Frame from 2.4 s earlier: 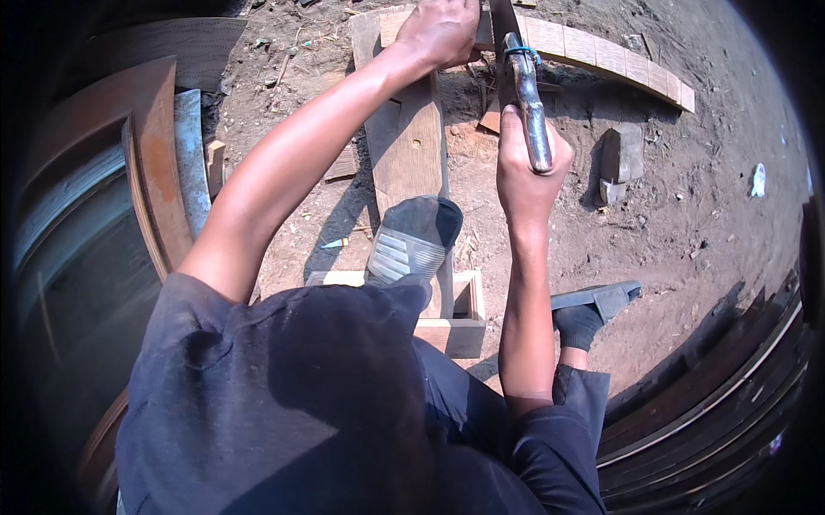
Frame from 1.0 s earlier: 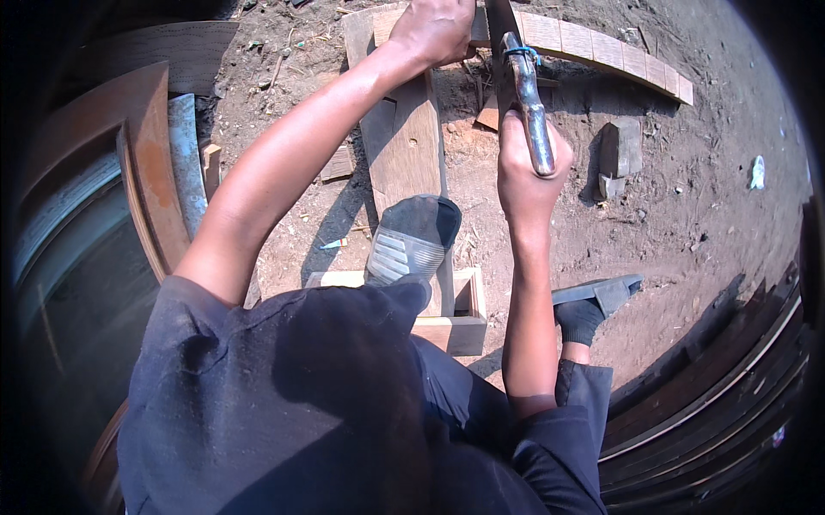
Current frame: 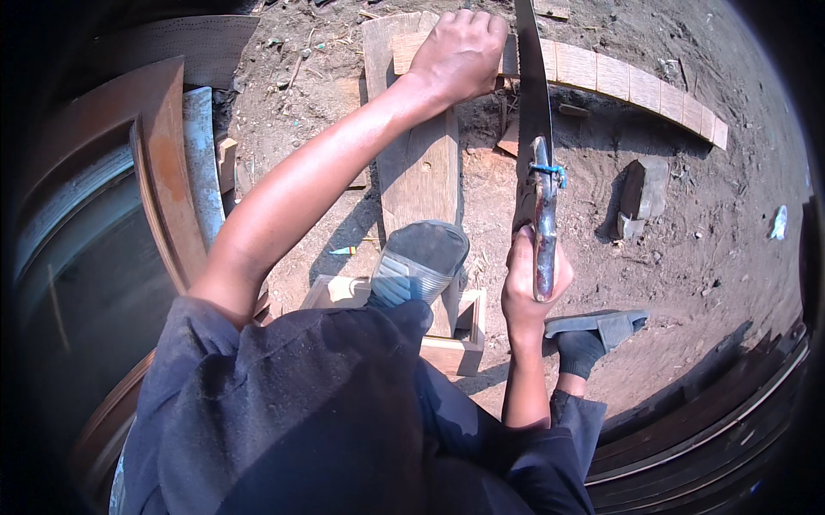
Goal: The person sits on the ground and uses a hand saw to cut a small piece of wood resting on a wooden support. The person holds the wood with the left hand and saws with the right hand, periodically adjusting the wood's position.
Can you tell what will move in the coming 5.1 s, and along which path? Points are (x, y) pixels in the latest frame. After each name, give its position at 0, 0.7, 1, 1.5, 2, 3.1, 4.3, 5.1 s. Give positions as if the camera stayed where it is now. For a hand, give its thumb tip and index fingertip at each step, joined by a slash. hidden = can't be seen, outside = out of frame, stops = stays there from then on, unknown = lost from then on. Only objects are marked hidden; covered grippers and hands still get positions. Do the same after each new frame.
hand saw with blue cord on the handle: (540, 148) (546, 84) (544, 126) (542, 100) (539, 123) (545, 68) (532, 164) (538, 137)
left hand: (486, 55)/(487, 37) (487, 48)/(488, 35) (487, 51)/(488, 37) (500, 63)/(492, 34) (497, 62)/(490, 31) (500, 67)/(488, 27) (495, 57)/(488, 24) (503, 54)/(495, 19)
right hand: (524, 228)/(518, 239) (532, 165)/(526, 177) (528, 214)/(524, 219) (527, 183)/(524, 197) (522, 209)/(518, 216) (533, 138)/(530, 160) (512, 247)/(508, 250) (518, 226)/(512, 228)

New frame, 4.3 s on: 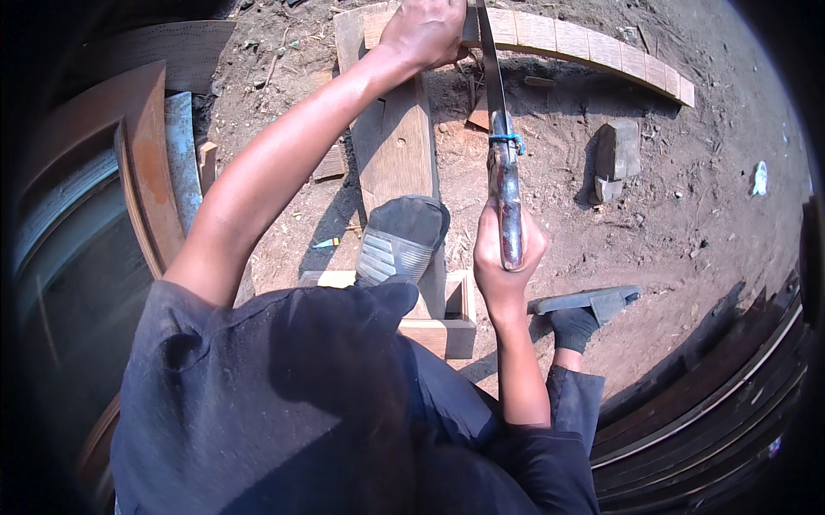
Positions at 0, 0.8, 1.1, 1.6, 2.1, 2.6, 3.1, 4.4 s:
hand saw with blue cord on the handle: (500, 122) (504, 98) (507, 31) (508, 32) (490, 87) (486, 110) (475, 84) (476, 114)
curved wooden strip with cross cuts: (539, 32) (541, 29) (544, 28) (546, 32) (527, 55) (524, 65) stops
left hand: (459, 38)/(451, 8) (467, 34)/(457, 3) (467, 32)/(459, 5) (460, 31)/(454, 6) (445, 59)/(444, 21) (433, 61)/(439, 38) (436, 61)/(435, 38) (439, 21)/(432, 35)
right hand: (490, 204)/(487, 208) (494, 183)/(489, 187) (504, 103)/(503, 124) (500, 99)/(496, 121) (483, 164)/(478, 182) (477, 190)/(474, 201) (471, 164)/(467, 180) (466, 205)/(463, 209)

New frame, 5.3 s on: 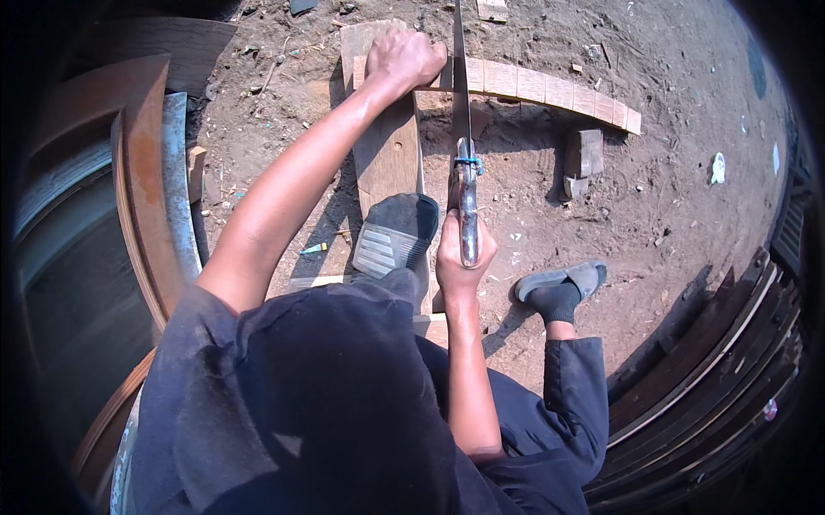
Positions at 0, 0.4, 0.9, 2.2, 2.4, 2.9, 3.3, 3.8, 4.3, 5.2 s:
hand saw with blue cord on the handle: (464, 139) (467, 127) (469, 152) (466, 128) (472, 100) (475, 83) (477, 79) (472, 87) (482, 126) (482, 150)
right hand: (454, 212)/(450, 219) (459, 204)/(454, 210) (459, 229)/(455, 232) (458, 209)/(455, 216) (459, 185)/(455, 189) (465, 160)/(463, 174) (470, 144)/(467, 160) (467, 159)/(464, 177) (480, 205)/(477, 222) (478, 232)/(473, 244)

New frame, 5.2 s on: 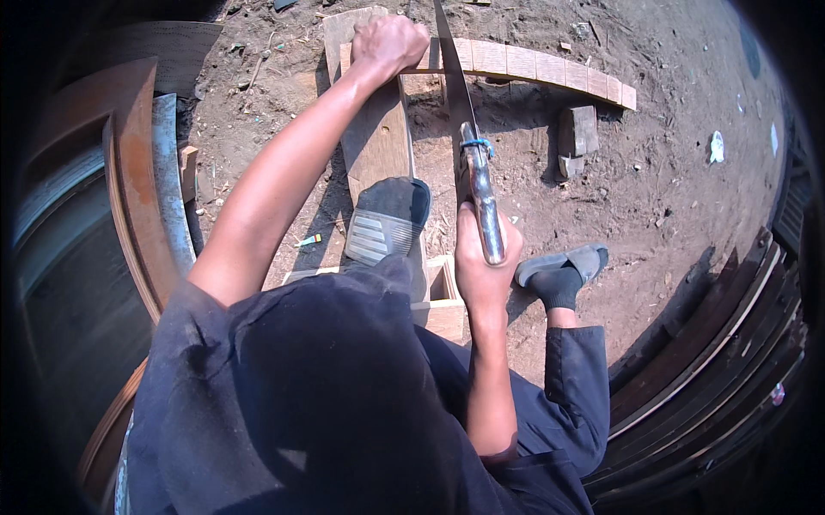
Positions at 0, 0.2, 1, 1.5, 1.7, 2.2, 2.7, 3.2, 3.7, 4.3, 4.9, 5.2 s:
hand saw with blue cord on the handle: (467, 126) (461, 84) (462, 151) (466, 113) (464, 111) (462, 156) (455, 151) (456, 123) (467, 76) (463, 96) (445, 154) (457, 91)
right hand: (468, 211)/(463, 224) (458, 170)/(456, 189) (458, 238)/(453, 246) (464, 194)/(463, 211) (465, 192)/(462, 208) (455, 240)/(452, 238) (449, 222)/(447, 225) (454, 195)/(451, 200) (460, 146)/(457, 161) (458, 167)/(455, 175) (436, 218)/(436, 223) (449, 165)/(446, 170)

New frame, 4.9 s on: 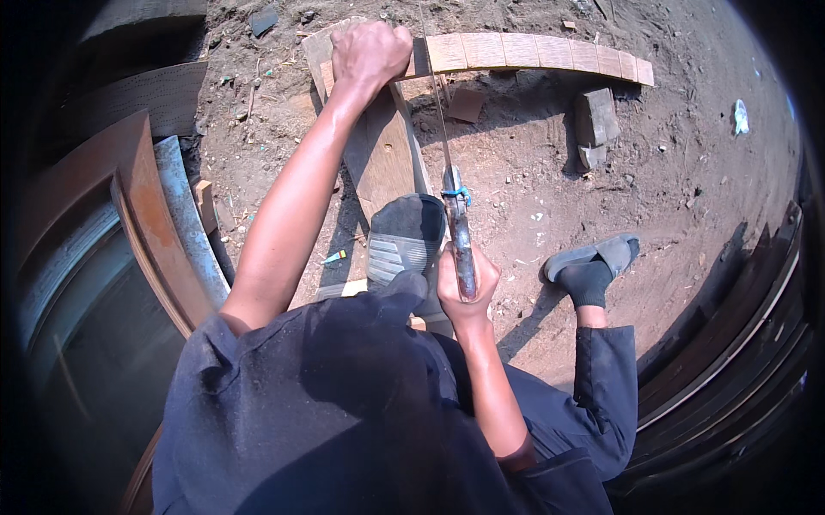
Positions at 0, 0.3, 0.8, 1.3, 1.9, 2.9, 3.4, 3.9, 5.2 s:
hand saw with blue cord on the handle: (451, 167) (453, 99) (453, 113) (424, 145) (419, 131) (390, 165) (420, 158) (470, 148) (574, 258)
curved wooden strip with cross cuts: (487, 50) (489, 49) (487, 49) (456, 67) (449, 59) (441, 72) (454, 88) (494, 74) (484, 76)
left hand: (391, 33)/(382, 55) (393, 30)/(374, 46) (393, 30)/(381, 51) (369, 53)/(363, 65) (382, 99)/(355, 70) (327, 113)/(320, 87) (372, 127)/(353, 93) (386, 122)/(354, 86) (390, 123)/(360, 91)
right hand: (449, 236)/(449, 241) (456, 180)/(453, 186) (457, 194)/(458, 203) (436, 238)/(437, 248) (445, 213)/(451, 224) (422, 232)/(431, 233) (444, 229)/(450, 234) (485, 224)/(482, 237) (561, 284)/(545, 291)

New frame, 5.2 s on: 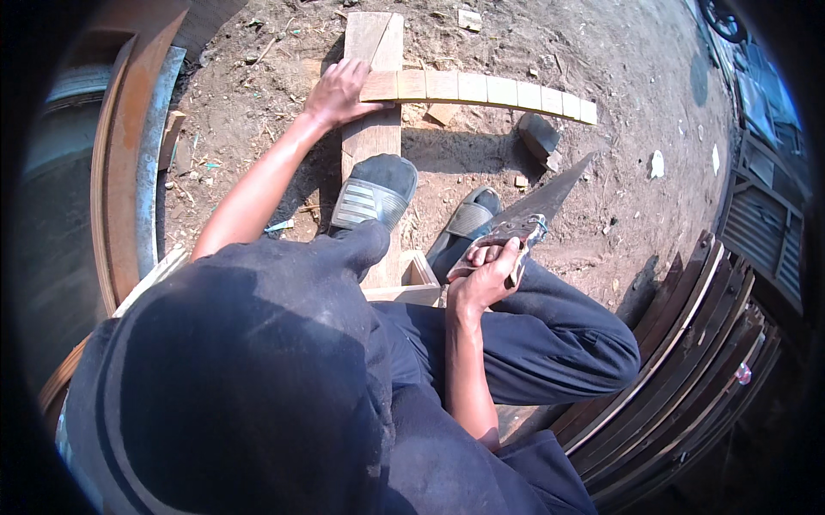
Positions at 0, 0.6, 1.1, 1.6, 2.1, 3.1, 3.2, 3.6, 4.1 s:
hand saw with blue cord on the handle: (528, 219) (516, 254) (528, 229) (552, 174) (432, 107) (417, 82) (418, 97) (416, 92) (415, 111)
curved wooden strip with cross cuts: (467, 88) (464, 87) (467, 87) (462, 88) (461, 88) (452, 82) stops
dark weathered wooden block: (539, 138) (545, 135) (545, 127) (544, 122) stops
right hand: (517, 243)/(503, 249) (528, 292)/(520, 294) (532, 266)/(526, 269) (533, 239)/(525, 259) (430, 171)/(429, 185) (420, 139)/(418, 153) (423, 161)/(419, 172) (419, 155)/(417, 164) (418, 176)/(415, 187)

